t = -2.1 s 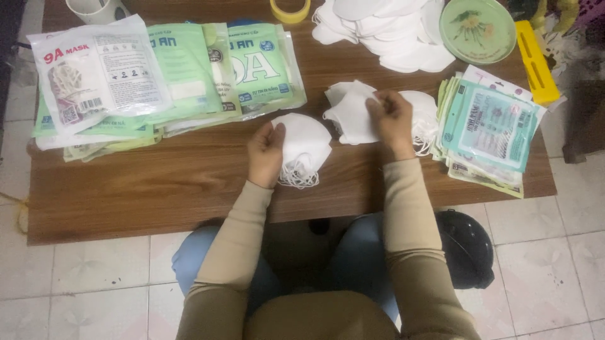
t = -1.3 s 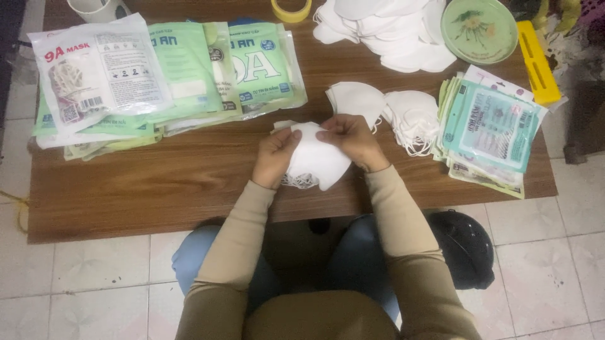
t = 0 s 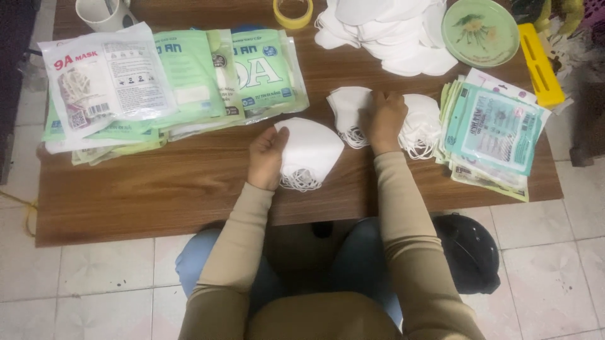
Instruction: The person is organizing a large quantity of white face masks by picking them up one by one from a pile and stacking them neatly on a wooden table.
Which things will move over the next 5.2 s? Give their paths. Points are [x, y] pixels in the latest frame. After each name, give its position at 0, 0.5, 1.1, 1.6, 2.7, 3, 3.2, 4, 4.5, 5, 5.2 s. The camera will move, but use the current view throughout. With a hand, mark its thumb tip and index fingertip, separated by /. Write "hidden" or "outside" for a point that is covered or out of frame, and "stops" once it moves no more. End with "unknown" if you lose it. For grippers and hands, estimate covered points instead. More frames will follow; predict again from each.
white face mask: [353, 108] [354, 107] [355, 106] [315, 142] hidden hidden hidden hidden hidden hidden hidden
white face mask: hidden hidden hidden [355, 105] [355, 105] [355, 105] [355, 105] [343, 115] [308, 145] hidden hidden
left hand: [284, 129]/[289, 129] [283, 128]/[288, 130] [281, 128]/[284, 128] [284, 128]/[287, 127] [286, 136]/[286, 122] [287, 137]/[288, 122] [292, 140]/[294, 126] [301, 135]/[298, 132] [284, 130]/[285, 131] [291, 138]/[290, 138] [294, 130]/[290, 130]
right hand: [362, 113]/[371, 95] [373, 106]/[372, 105] [380, 99]/[382, 96] [335, 126]/[336, 120] [359, 112]/[358, 107] [360, 114]/[375, 92] [361, 116]/[381, 87] [365, 106]/[366, 102] [330, 124]/[330, 122] [368, 107]/[370, 102] [365, 106]/[370, 96]

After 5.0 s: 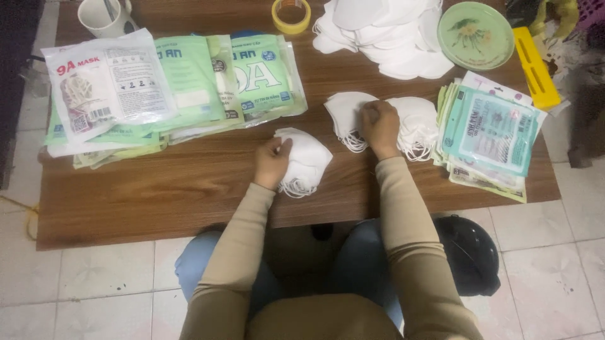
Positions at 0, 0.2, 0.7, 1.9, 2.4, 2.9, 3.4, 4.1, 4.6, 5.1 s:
white face mask: [349, 110] [349, 110] [349, 110] [324, 136] [305, 148] hidden hidden hidden hidden hidden
white face mask: hidden hidden hidden hidden [346, 112] [346, 112] [346, 112] [344, 115] [337, 121] [303, 144]
left hand: [289, 142]/[288, 142] [291, 133]/[288, 134] [286, 135]/[289, 134] [276, 134]/[282, 135] [282, 134]/[288, 135] [278, 132]/[284, 132] stops
right hand: [364, 111]/[366, 106] [361, 109]/[365, 100] [352, 119]/[369, 94] [333, 132]/[334, 123] [312, 140]/[316, 135] [355, 113]/[363, 101] [351, 120]/[365, 95] [364, 117]/[360, 102] [351, 112]/[357, 105] [315, 129]/[319, 126]

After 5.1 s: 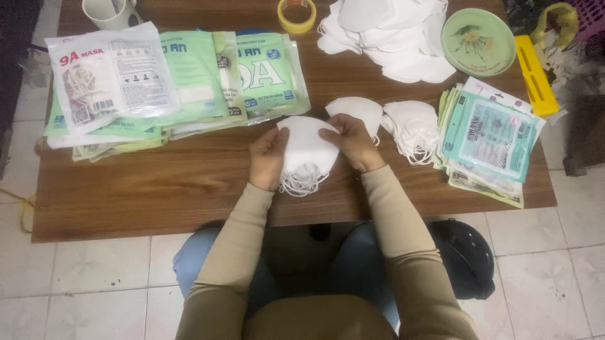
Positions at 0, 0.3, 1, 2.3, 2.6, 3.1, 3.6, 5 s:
white face mask: [356, 110] [356, 110] [346, 116] [304, 141] hidden hidden hidden hidden
white face mask: hidden hidden hidden [347, 119] [347, 119] [347, 119] [341, 126] [328, 130]
right hand: [319, 130]/[324, 126] [339, 116]/[339, 114] [354, 123]/[368, 100] [315, 130]/[319, 128] [359, 123]/[355, 111] [346, 133]/[356, 105] [347, 135]/[356, 107] [341, 124]/[344, 118]

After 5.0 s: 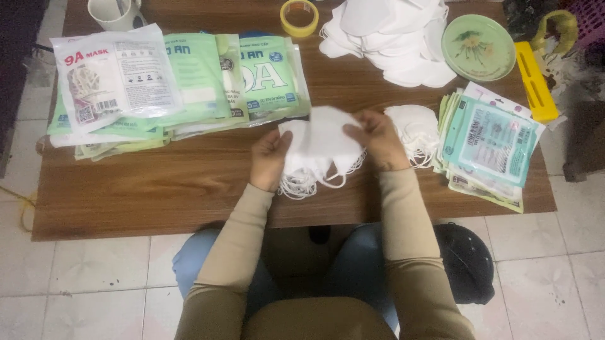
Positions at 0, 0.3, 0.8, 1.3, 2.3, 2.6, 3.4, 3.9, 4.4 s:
white face mask: [333, 136] [316, 151] hidden hidden hidden hidden hidden hidden hidden
white face mask: hidden [342, 124] [342, 124] [344, 127] [320, 151] [316, 152] hidden hidden hidden
left hand: [288, 131]/[292, 130] [292, 134]/[294, 132] [289, 134]/[290, 131] [290, 134]/[292, 132] [291, 134]/[294, 133] [292, 135]/[295, 134] [269, 126]/[274, 125] [281, 132]/[284, 125] [290, 142]/[298, 132]
right hand: [343, 128]/[346, 122] [326, 138]/[329, 133] [350, 124]/[354, 116] [345, 134]/[357, 116] [326, 137]/[331, 129] [322, 137]/[327, 131] [325, 164]/[322, 154] [355, 136]/[367, 119] [357, 134]/[368, 120]

